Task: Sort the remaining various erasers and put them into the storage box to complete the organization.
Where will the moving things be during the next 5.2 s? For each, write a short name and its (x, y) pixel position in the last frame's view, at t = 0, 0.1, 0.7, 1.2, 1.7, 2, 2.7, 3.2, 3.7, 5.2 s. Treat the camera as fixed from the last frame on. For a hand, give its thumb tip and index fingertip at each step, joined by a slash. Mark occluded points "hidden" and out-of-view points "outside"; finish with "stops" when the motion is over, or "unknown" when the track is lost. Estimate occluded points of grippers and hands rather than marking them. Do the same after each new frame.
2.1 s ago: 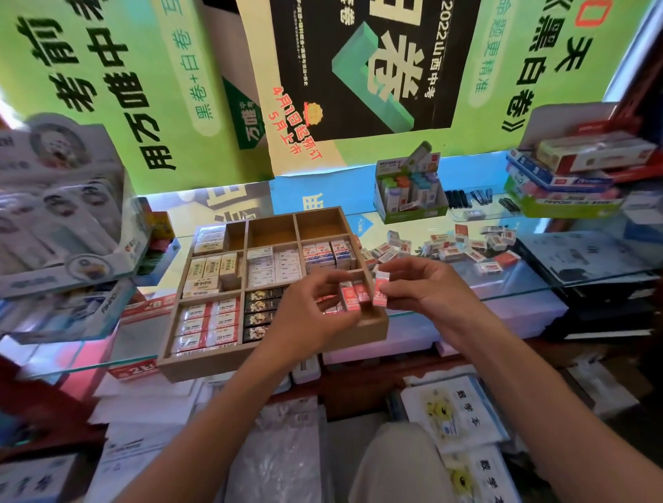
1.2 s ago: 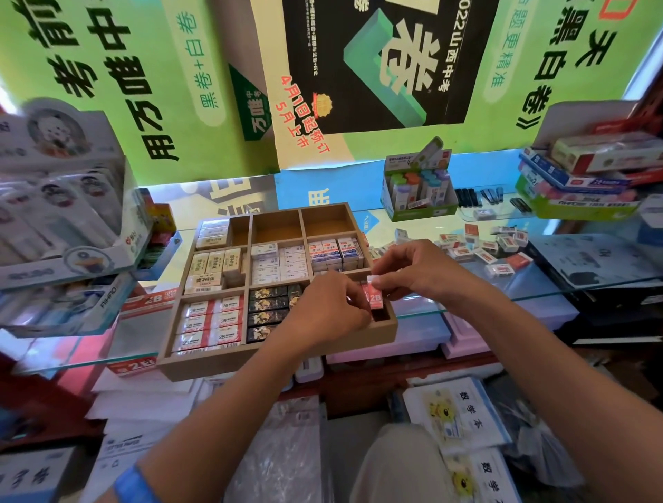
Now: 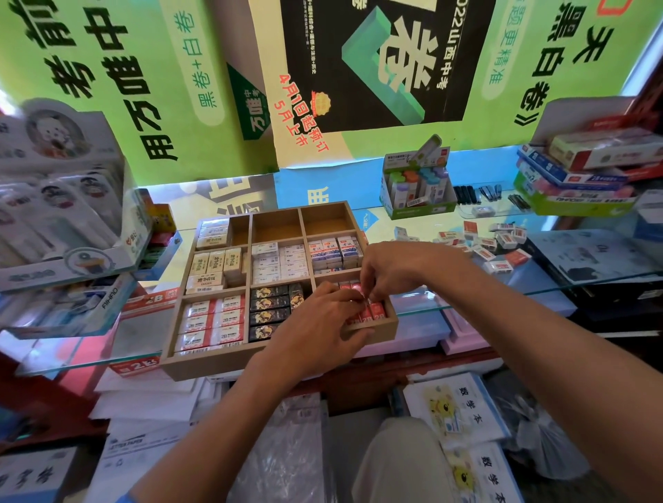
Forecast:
left hand: (373, 328)/(369, 295) (378, 334)/(371, 291) (379, 334)/(366, 288) (370, 337)/(356, 300) (302, 348)/(296, 302) (299, 347)/(292, 308) (325, 347)/(308, 299) (406, 303)/(392, 287) (418, 289)/(396, 286) (424, 290)/(399, 289)
right hand: (367, 296)/(359, 297) (369, 295)/(362, 299) (371, 296)/(365, 301) (365, 299)/(367, 305) (339, 341)/(330, 294) (336, 338)/(330, 292) (337, 338)/(331, 295) (457, 306)/(446, 290) (516, 251)/(516, 224) (437, 217)/(436, 209)

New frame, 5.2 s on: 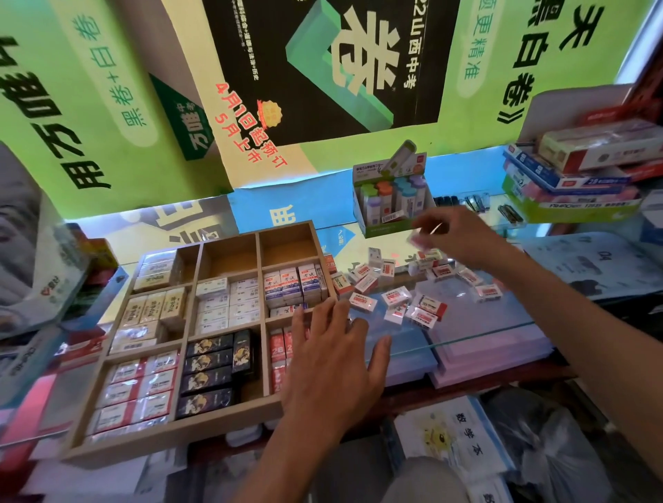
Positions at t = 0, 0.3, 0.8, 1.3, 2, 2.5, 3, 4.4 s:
red 2B eraser: (330, 264) (330, 264) (335, 263) hidden hidden (270, 343) (279, 341) (279, 341)
white eraser with red-ended sleeve: hidden hidden hidden (266, 300) (197, 325) (202, 322) (209, 314) (203, 317)
left hand: (390, 339)/(368, 330) (390, 336)/(367, 329) (366, 312)/(360, 299) (261, 291)/(265, 282) (202, 322)/(200, 310) (206, 322)/(204, 310) (207, 322)/(203, 311) (208, 318)/(200, 301)
right hand: (412, 237)/(411, 228) (365, 268)/(361, 262) (333, 268)/(343, 264) (348, 272)/(330, 258) (331, 248)/(343, 241) (271, 352)/(266, 332) (349, 280)/(355, 269) (349, 323)/(349, 317)

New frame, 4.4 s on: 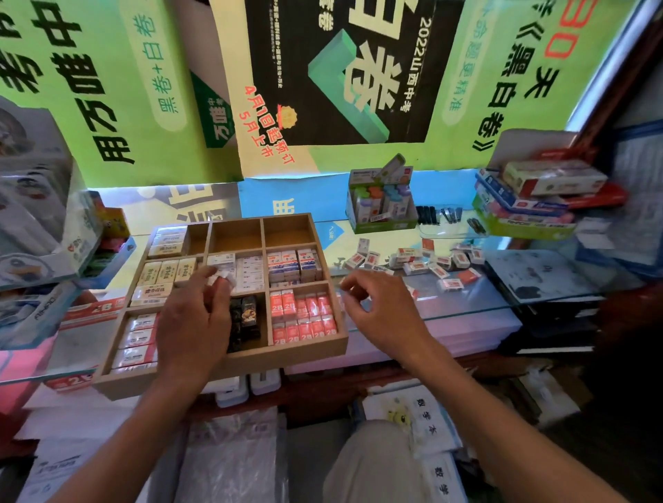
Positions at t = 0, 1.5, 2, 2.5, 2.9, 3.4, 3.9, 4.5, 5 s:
white eraser with red-ended sleeve: (221, 279) (226, 272) (208, 266) (176, 281) (198, 228) (222, 233) (209, 208) (130, 320) (117, 325)
white eraser with red-ended sleeve: (467, 277) (487, 261) (307, 267) (252, 277) (258, 266) (265, 267) (259, 270) (252, 278) (245, 283)
left hand: (227, 279)/(217, 267) (221, 266)/(213, 257) (215, 264)/(211, 245) (183, 279)/(178, 269) (204, 228)/(197, 223) (225, 231)/(220, 235) (212, 215)/(206, 209) (132, 318)/(136, 308) (141, 321)/(143, 301)
right hand: (341, 295)/(340, 290) (492, 244)/(483, 249) (313, 263)/(293, 268) (255, 279)/(256, 276) (261, 273)/(261, 267) (266, 276)/(268, 267) (262, 279)/(262, 269) (256, 282)/(257, 266) (260, 284)/(247, 260)

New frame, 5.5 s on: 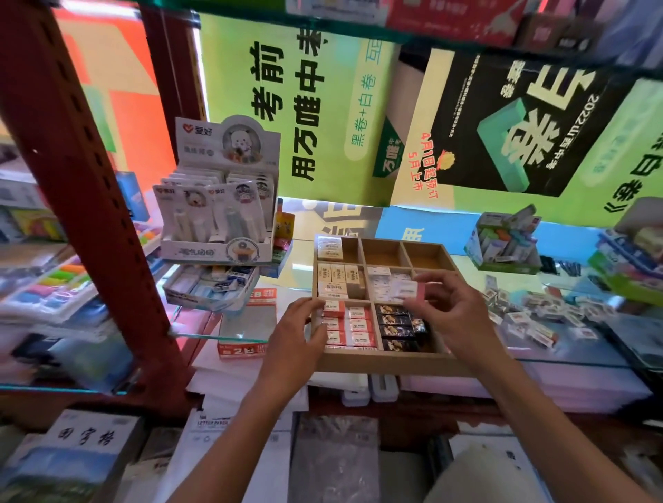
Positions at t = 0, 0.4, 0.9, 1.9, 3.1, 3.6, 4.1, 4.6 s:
white eraser with red-ended sleeve: (411, 290) (377, 311) (356, 310) (357, 314) (358, 308) stops
white eraser with red-ended sleeve: hidden hidden hidden hidden hidden (549, 296) (535, 297) hidden
left hand: (323, 318)/(326, 296) (322, 315)/(327, 295) (321, 318)/(330, 300) (324, 318)/(329, 298) (535, 346)/(539, 333) (540, 294)/(550, 287) (537, 306)/(538, 289) (567, 291)/(555, 286)
right hand: (403, 305)/(412, 286) (371, 320)/(382, 303) (353, 307)/(357, 291) (355, 319)/(365, 316) (585, 354)/(577, 342) (618, 335)/(615, 331) stops

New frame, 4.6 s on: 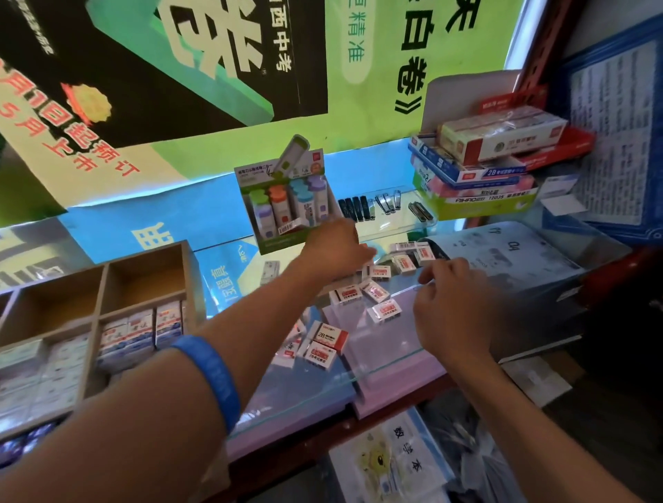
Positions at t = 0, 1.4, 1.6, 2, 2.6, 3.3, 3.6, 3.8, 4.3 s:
white eraser with red-ended sleeve: (331, 336) (328, 333) (326, 329) outside outside outside outside outside outside
white eraser with red-ended sleeve: (365, 268) outside outside outside outside outside outside outside hidden
left hand: (369, 247)/(355, 243) outside outside outside outside outside outside outside outside
right hand: (433, 289)/(423, 284) (337, 367)/(326, 338) (319, 337)/(329, 336) outside outside outside outside outside outside

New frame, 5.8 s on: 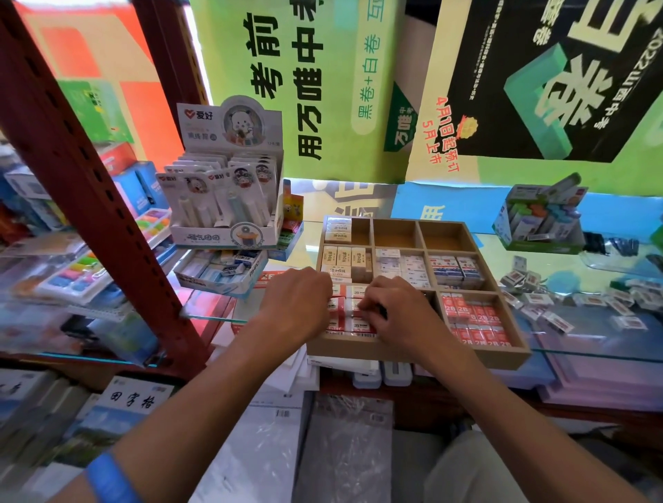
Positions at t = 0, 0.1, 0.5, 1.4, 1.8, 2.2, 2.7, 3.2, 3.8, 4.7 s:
white eraser with red-ended sleeve: hidden hidden hidden hidden hidden hidden hidden (332, 304) (383, 298) (362, 323)
white eraser with red-ended sleeve: hidden hidden hidden hidden hidden hidden hidden (322, 317) (336, 293) (328, 304)
left hand: (332, 304)/(330, 287) (335, 304)/(341, 284) (339, 304)/(354, 285) (330, 303)/(340, 286) (345, 304)/(347, 285) (344, 301)/(348, 287) (346, 305)/(343, 291) (324, 291)/(345, 283) (323, 294)/(331, 288) (326, 311)/(337, 282)
right hand: (359, 307)/(358, 303) (361, 308)/(360, 305) (361, 314)/(359, 308) (354, 311)/(356, 305) (356, 314)/(356, 309) (358, 318)/(360, 309) (357, 311)/(354, 304) (333, 318)/(336, 289) (384, 304)/(389, 284) (356, 321)/(361, 315)

